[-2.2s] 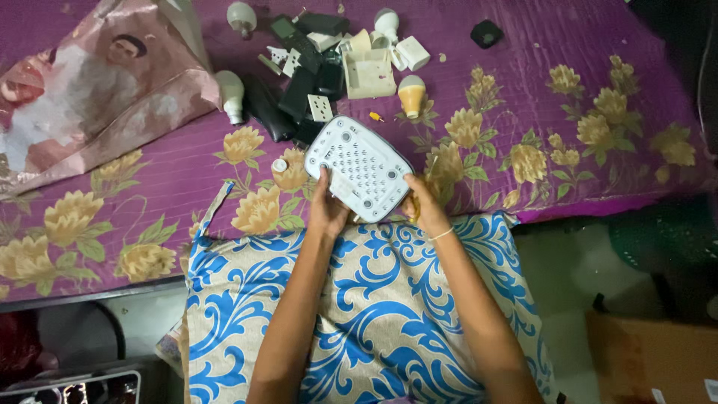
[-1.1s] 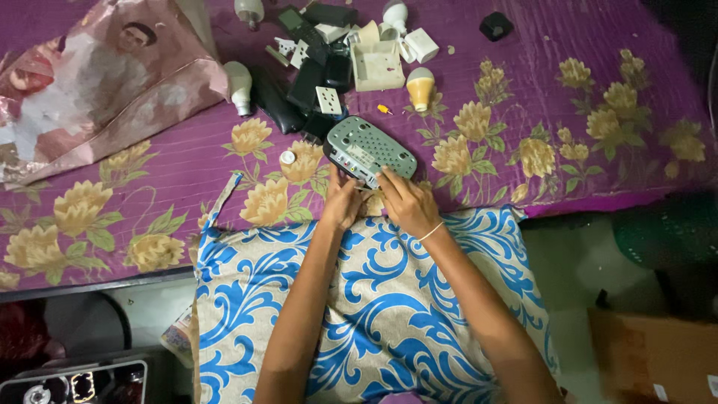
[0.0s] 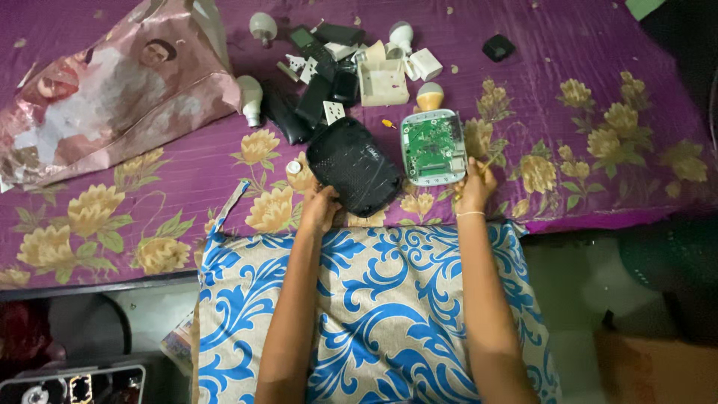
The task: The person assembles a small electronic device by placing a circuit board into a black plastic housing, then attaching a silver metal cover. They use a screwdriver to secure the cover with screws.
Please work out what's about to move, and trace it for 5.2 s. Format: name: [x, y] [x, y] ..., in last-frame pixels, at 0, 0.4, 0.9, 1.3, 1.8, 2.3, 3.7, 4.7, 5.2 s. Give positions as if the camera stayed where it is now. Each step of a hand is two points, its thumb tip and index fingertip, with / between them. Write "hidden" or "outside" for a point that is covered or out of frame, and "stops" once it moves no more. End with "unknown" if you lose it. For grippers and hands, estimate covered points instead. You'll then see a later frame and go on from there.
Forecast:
black plastic housing: [353, 166] [351, 160] [349, 167] [346, 167] [347, 166] [346, 166] [354, 160] [354, 178] [363, 184]
yellow-handled screwdriver: [482, 171] [488, 164] [424, 160] [396, 171] [370, 169] [367, 178] [342, 170] [416, 168] [405, 140]
left hand: [335, 189]/[333, 166] [340, 182]/[341, 166] [344, 194]/[336, 170] [338, 183]/[333, 169] [337, 180]/[334, 166] [335, 179]/[335, 167] [342, 187]/[338, 170] [324, 180]/[293, 163] [354, 222]/[313, 176]
right hand: [472, 156]/[470, 159] [464, 168]/[480, 155] [415, 181]/[424, 154] [396, 183]/[400, 169] [369, 176]/[374, 171] [367, 189]/[369, 175] [344, 186]/[344, 176] [409, 175]/[412, 166] [391, 164]/[384, 152]

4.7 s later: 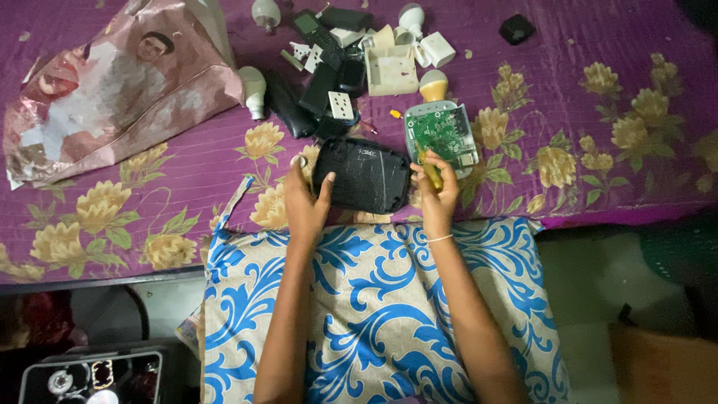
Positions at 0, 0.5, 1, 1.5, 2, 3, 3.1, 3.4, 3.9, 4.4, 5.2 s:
black plastic housing: [362, 175] [370, 182] [370, 184] [369, 190] [363, 181] [373, 184] [366, 187] [374, 189] [382, 196] [365, 200] [371, 201]
yellow-handled screwdriver: [429, 167] [417, 136] [384, 138] stops
left hand: [331, 177]/[298, 158] [362, 221]/[319, 173] [357, 223]/[324, 177] [355, 225]/[324, 178] [356, 215]/[332, 181] [358, 221]/[339, 195] [363, 217]/[339, 192] [390, 223]/[359, 186] [308, 195]/[277, 176] [300, 190]/[338, 167] [330, 195]/[317, 172]
right hand: [422, 172]/[425, 162] [403, 160]/[396, 146] [341, 193]/[358, 160] [348, 226]/[357, 194] [344, 197]/[348, 167] [374, 206]/[368, 176] [379, 211]/[389, 175] [402, 203]/[403, 178] [415, 191]/[412, 186] [370, 209]/[364, 194] [464, 156]/[468, 152]

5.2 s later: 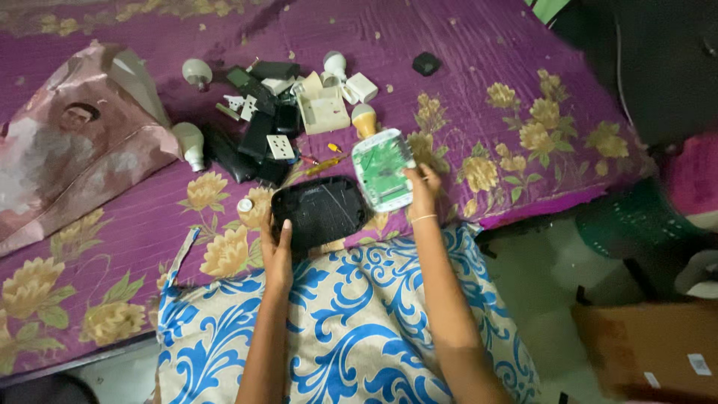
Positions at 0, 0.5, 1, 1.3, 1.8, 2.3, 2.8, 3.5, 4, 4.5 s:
silver perforated cover with green circuit board: [385, 169] [381, 165] [335, 199] [321, 194] [310, 147] [318, 177] [321, 190] [320, 199] [323, 193] [339, 175]
left hand: [287, 223]/[272, 204] [289, 222]/[264, 203] [320, 226]/[317, 219] [301, 219]/[301, 213] [298, 190]/[289, 176] [268, 189]/[277, 158] [268, 174]/[272, 165] [275, 184]/[268, 172] [280, 182]/[270, 166] [303, 159]/[318, 151]
right hand: [406, 170]/[409, 166] [415, 166]/[413, 156] [371, 188]/[364, 174] [381, 178]/[367, 169] [403, 154]/[377, 145] [363, 173]/[366, 151] [360, 187]/[359, 166] [355, 198]/[353, 180] [364, 190]/[362, 174] [363, 162]/[360, 116]

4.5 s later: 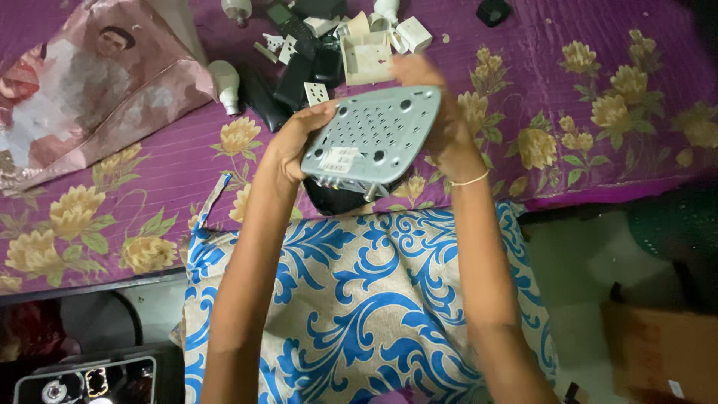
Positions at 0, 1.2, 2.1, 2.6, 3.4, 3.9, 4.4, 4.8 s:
silver perforated cover with green circuit board: [370, 137] [368, 150] [349, 164] [351, 166] stops
left hand: [334, 112]/[351, 104] [343, 158]/[349, 155] [311, 171]/[302, 159] [316, 176]/[305, 166] [314, 175]/[305, 157] [314, 177]/[305, 159] [332, 206]/[299, 161] [334, 214]/[305, 161]
right hand: [399, 125]/[403, 67] [382, 130]/[375, 101] [391, 159]/[391, 145] [392, 163]/[393, 150] [394, 168]/[397, 158] stops

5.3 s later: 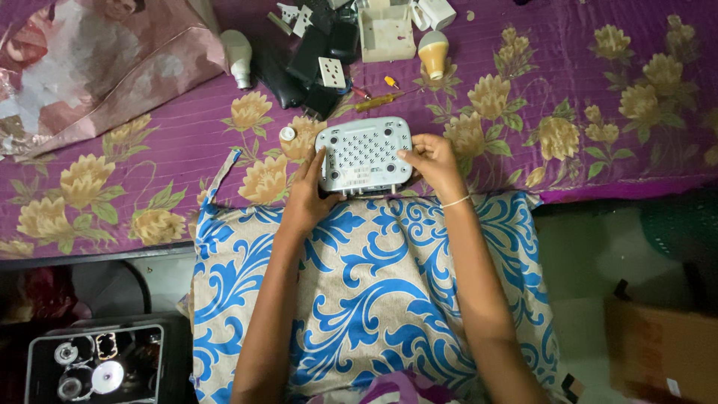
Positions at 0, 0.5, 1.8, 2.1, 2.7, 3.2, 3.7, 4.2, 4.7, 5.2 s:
left hand: [344, 201]/[323, 147] [341, 191]/[315, 148] [324, 154]/[321, 145] [326, 155]/[323, 147] [330, 160]/[324, 147] [330, 161]/[327, 152] [332, 164]/[325, 150] [349, 201]/[323, 149] stops
right hand: [399, 153]/[401, 144] [416, 142]/[413, 135] [412, 155]/[411, 150] [414, 153]/[414, 146] [414, 150]/[415, 139] [413, 150]/[415, 139] [413, 150]/[417, 140] [412, 151]/[416, 141] stops

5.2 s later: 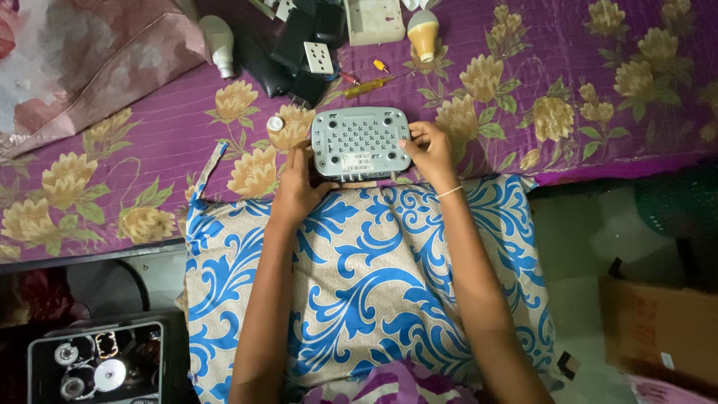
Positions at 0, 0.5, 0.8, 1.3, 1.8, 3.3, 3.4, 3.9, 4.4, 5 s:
left hand: [338, 188]/[313, 148] [342, 191]/[306, 139] [350, 189]/[304, 138] [348, 189]/[304, 137] [349, 185]/[310, 138] [341, 185]/[310, 129] [346, 188]/[309, 121] [342, 188]/[323, 114] [343, 180]/[327, 119] [340, 177]/[327, 123]
right hand: [400, 143]/[406, 129] [367, 112]/[369, 101] [335, 110]/[345, 115] [338, 143]/[336, 107] [351, 131]/[345, 102] [397, 173]/[398, 141] [404, 171]/[398, 141] [409, 174]/[409, 144] stops

